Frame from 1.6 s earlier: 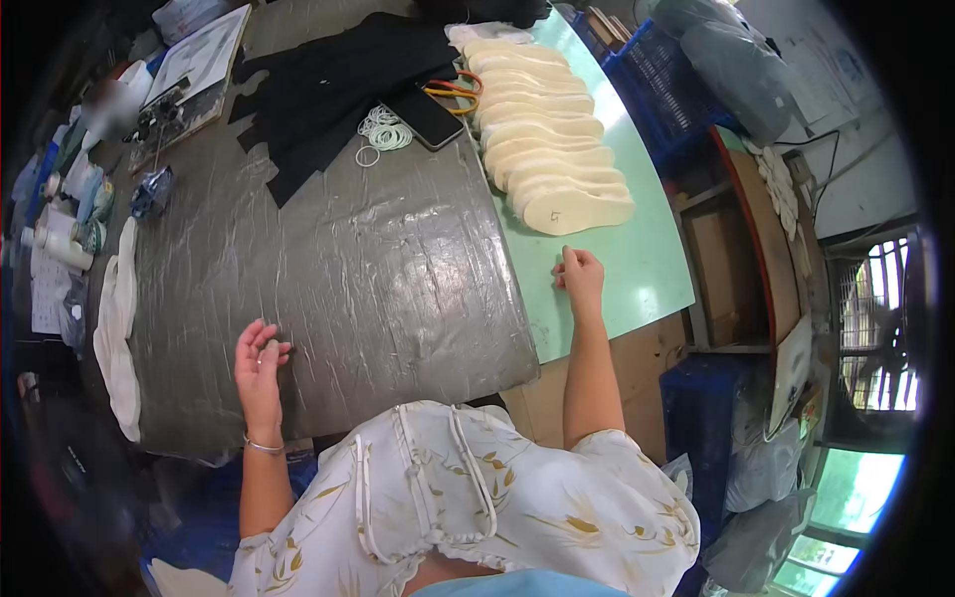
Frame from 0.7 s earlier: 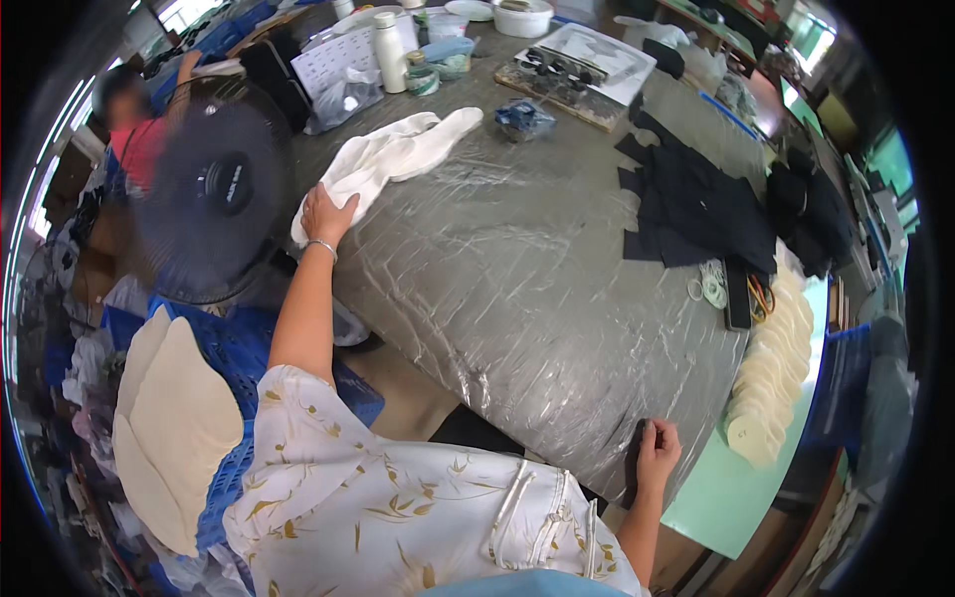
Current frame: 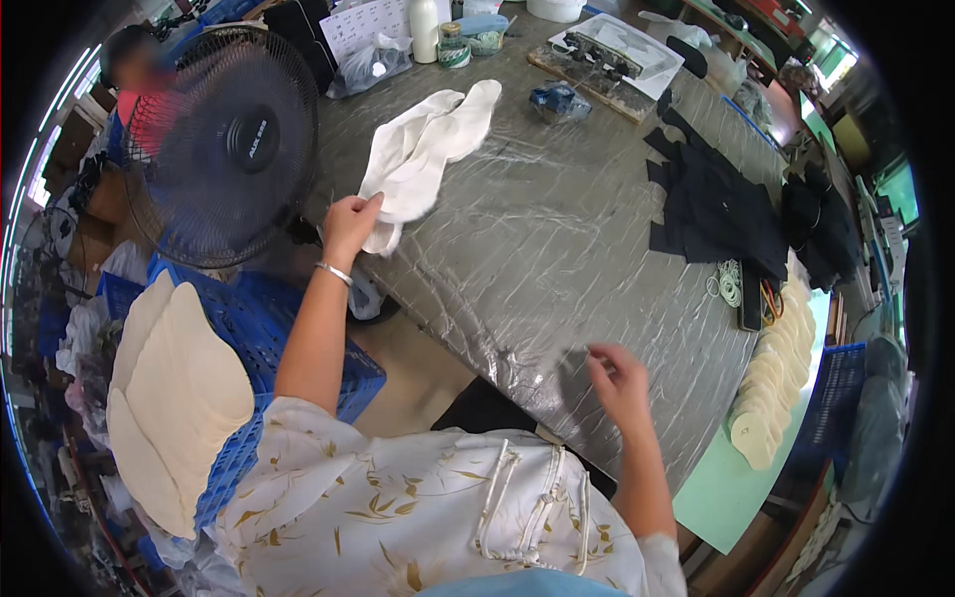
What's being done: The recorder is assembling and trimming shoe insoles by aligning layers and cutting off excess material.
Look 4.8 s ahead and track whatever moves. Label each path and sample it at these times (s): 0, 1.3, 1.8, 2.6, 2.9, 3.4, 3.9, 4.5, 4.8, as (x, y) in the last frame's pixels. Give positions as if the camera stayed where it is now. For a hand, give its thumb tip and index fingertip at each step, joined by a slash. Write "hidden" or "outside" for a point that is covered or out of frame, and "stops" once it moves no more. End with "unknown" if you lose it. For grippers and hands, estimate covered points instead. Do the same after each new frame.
white fleece insole: (445, 137) (477, 96) (496, 166) (499, 138) (498, 120) (556, 62) (628, 334) (636, 355) (631, 406)
white fleece insole: (458, 131) (458, 135) (480, 103) (480, 103) (505, 154) (494, 137) stops
left hand: (380, 198)/(367, 214) (386, 239)/(381, 225) (388, 241)/(398, 237) (487, 197)/(482, 186) (484, 177)/(485, 166) (474, 191)/(475, 182) (536, 256)/(543, 238) (587, 268)/(581, 271) (547, 344)/(542, 349)
right hand: (592, 359)/(593, 350) (502, 75)/(510, 76) (521, 160)/(526, 156) (534, 125)/(531, 129) (533, 101)/(529, 106) (588, 47)/(588, 50) (671, 445)/(678, 431) (665, 422)/(657, 424) (682, 442)/(675, 449)

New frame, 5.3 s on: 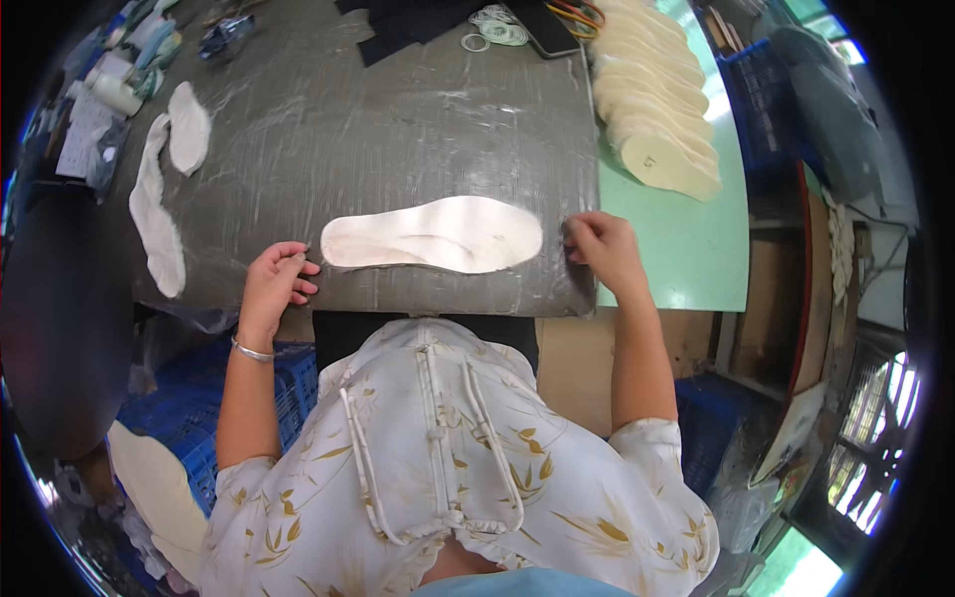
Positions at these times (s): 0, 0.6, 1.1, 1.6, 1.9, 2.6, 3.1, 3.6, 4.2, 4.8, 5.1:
beige foam insole with size mark: hidden (196, 587) (198, 585) (129, 582) hidden (322, 182) (408, 240) (426, 246) (474, 217) stops
left hand: (301, 256)/(307, 247) (204, 464)/(184, 473) (235, 568)/(225, 575) unknown
right hand: (575, 221)/(569, 229) (544, 145)/(540, 116) (475, 128)/(468, 105) (459, 145)/(447, 120) (67, 362)/(35, 330) (562, 29)/outside (607, 260)/(614, 229) (579, 275)/(580, 278) (541, 252)/(538, 259) stops

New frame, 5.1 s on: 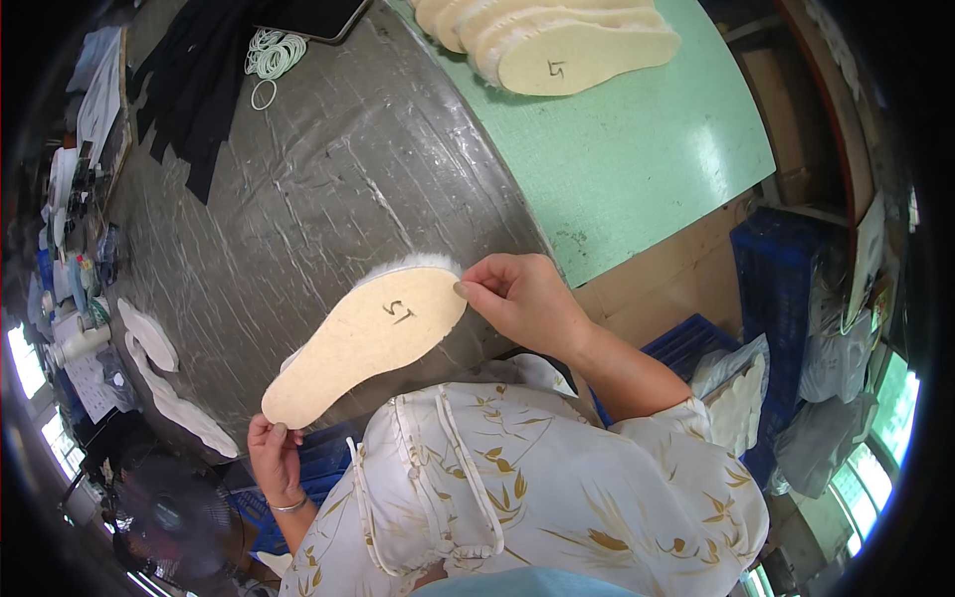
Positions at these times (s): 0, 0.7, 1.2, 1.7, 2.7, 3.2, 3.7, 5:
white fleece insole: (400, 263) (400, 263) (400, 263) (400, 263) (400, 263) (400, 263) (400, 263) (369, 286)
beige foam insole with size mark: (363, 340) (371, 335) (376, 340) (378, 344) (381, 337) (383, 335) (376, 331) (353, 343)
left hand: (278, 426)/(276, 418) (288, 414)/(285, 404) (300, 416)/(299, 411) (312, 410)/(308, 405) (319, 395)/(318, 396) (322, 393)/(321, 394) (319, 391)/(309, 392) (352, 356)/(302, 289)
right hand: (465, 288)/(470, 288) (473, 286)/(478, 283) (487, 284)/(489, 282) (498, 276)/(501, 278) (504, 261)/(510, 269) (501, 260)/(511, 270) (499, 260)/(509, 269) (449, 321)/(440, 314)

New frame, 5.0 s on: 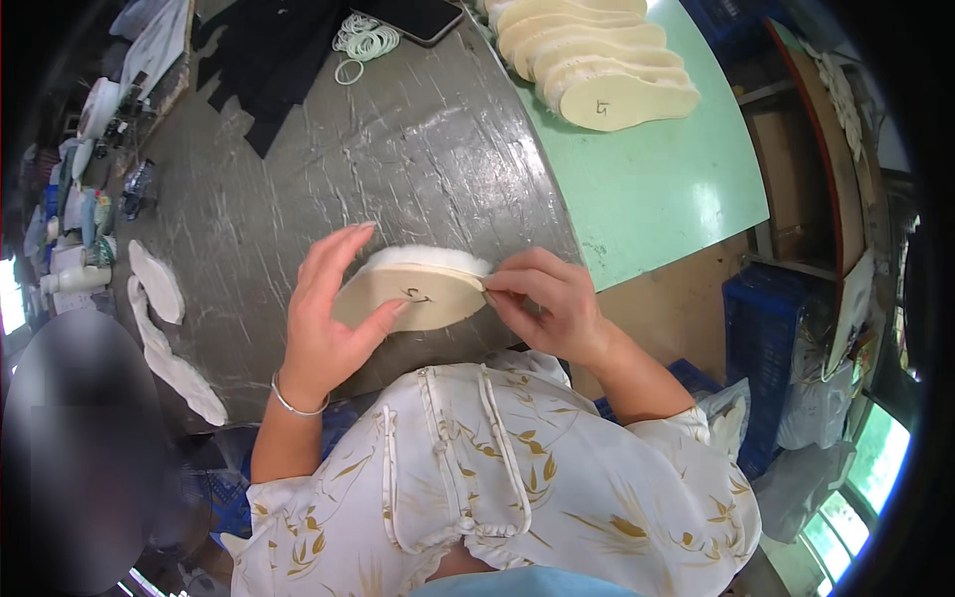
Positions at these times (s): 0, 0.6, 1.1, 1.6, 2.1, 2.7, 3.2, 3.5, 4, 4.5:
white fleece insole: (422, 257) (369, 258) (346, 297) (332, 323) (320, 315) (319, 329) (300, 316) (332, 334) stops
beige foam insole with size mark: (409, 297) (334, 292) (272, 326) (242, 312) (225, 297) (199, 261) (172, 354) (186, 364) (196, 368) (194, 369)
left hand: (403, 312)/(375, 237) (342, 325)/(328, 266) (299, 359)/(284, 289) (249, 329)/(269, 283) (213, 258)/(243, 256) (118, 242)/(131, 222) (168, 349)/(157, 312) (193, 373)/(179, 343) (205, 388)/(202, 346) (216, 392)/(207, 349)
right hand: (496, 293)/(494, 282) (421, 256)/(398, 225) (331, 330)/(289, 334) (288, 340)/(263, 360) (300, 372)/(251, 378) (324, 476)/(287, 487) (230, 375)/(180, 395) (229, 369)/(187, 395) (234, 374)/(202, 386) (233, 385)/(199, 387)

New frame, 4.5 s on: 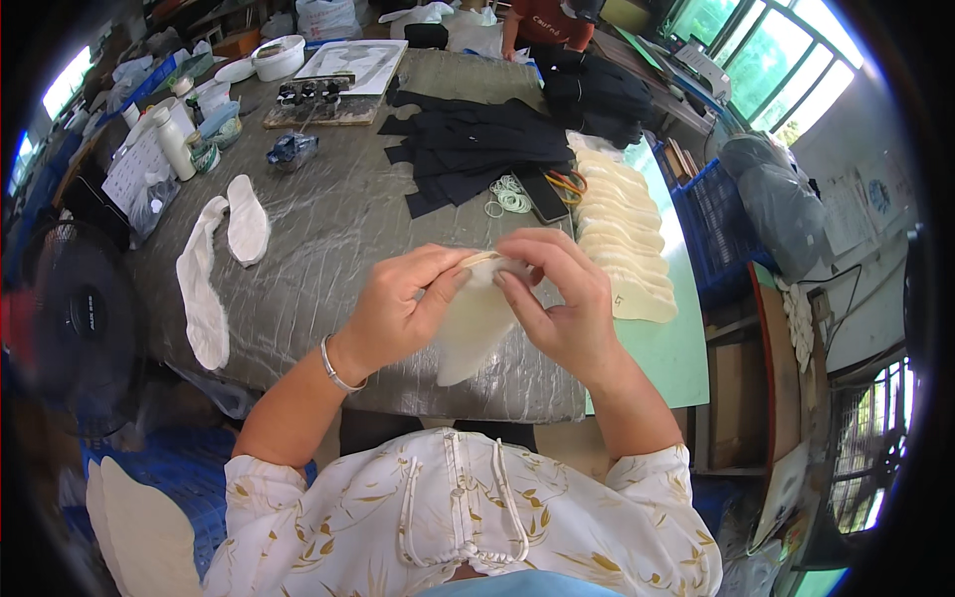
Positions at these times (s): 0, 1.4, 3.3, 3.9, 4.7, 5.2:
white fleece insole: (475, 325) (464, 310) (466, 302) (477, 310) (468, 309) (460, 296)
beige foam insole with size mark: (479, 258) (456, 263) (476, 268) (480, 275) (466, 276) (463, 279)
left hand: (467, 279)/(478, 260) (428, 267)/(445, 256) (450, 275)/(473, 269) (466, 299)/(486, 278) (434, 277)/(454, 268) (446, 290)/(461, 276)
right hand: (508, 277)/(509, 260) (496, 294)/(497, 272) (493, 288)/(502, 279) (500, 292)/(511, 287) (507, 303)/(497, 280) (487, 302)/(496, 289)

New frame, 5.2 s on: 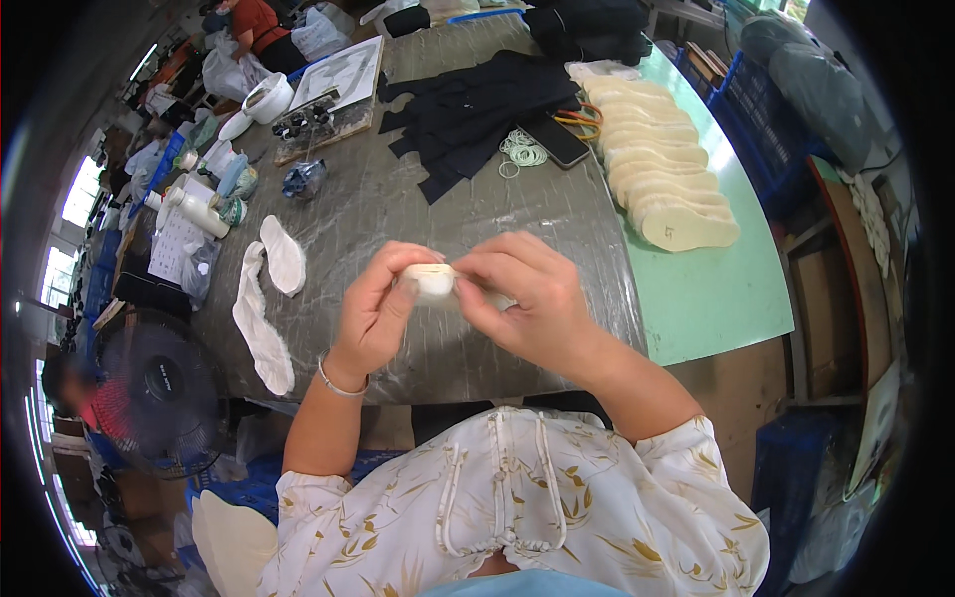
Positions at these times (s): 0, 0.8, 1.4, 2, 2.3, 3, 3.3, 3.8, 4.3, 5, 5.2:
white fleece insole: (433, 287) (424, 278) (435, 282) (470, 293) (479, 290) (493, 287) (510, 289) (516, 293) (508, 309) (507, 319) (503, 317)
beige foam insole with size mark: (431, 269) (432, 260) (435, 259) (470, 270) (482, 268) (494, 266) (513, 270) (522, 269) (511, 287) (508, 300) (503, 299)
left hand: (419, 284)/(434, 264) (393, 280)/(392, 258) (398, 283)/(399, 266) (448, 287)/(455, 271) (457, 287)/(457, 270) (473, 291)/(482, 261) (475, 280)/(482, 267) (471, 279)/(473, 268) (483, 298)/(487, 288) (485, 307)/(492, 301) (478, 307)/(486, 302)
right hand: (463, 285)/(465, 270) (480, 288)/(486, 278) (485, 278)/(496, 275) (497, 292)/(498, 277) (515, 288)/(517, 276) (518, 278)/(527, 265) (554, 281)/(555, 251) (576, 284)/(580, 270) (542, 301)/(542, 292) (537, 308)/(540, 302) (530, 308)/(534, 298)

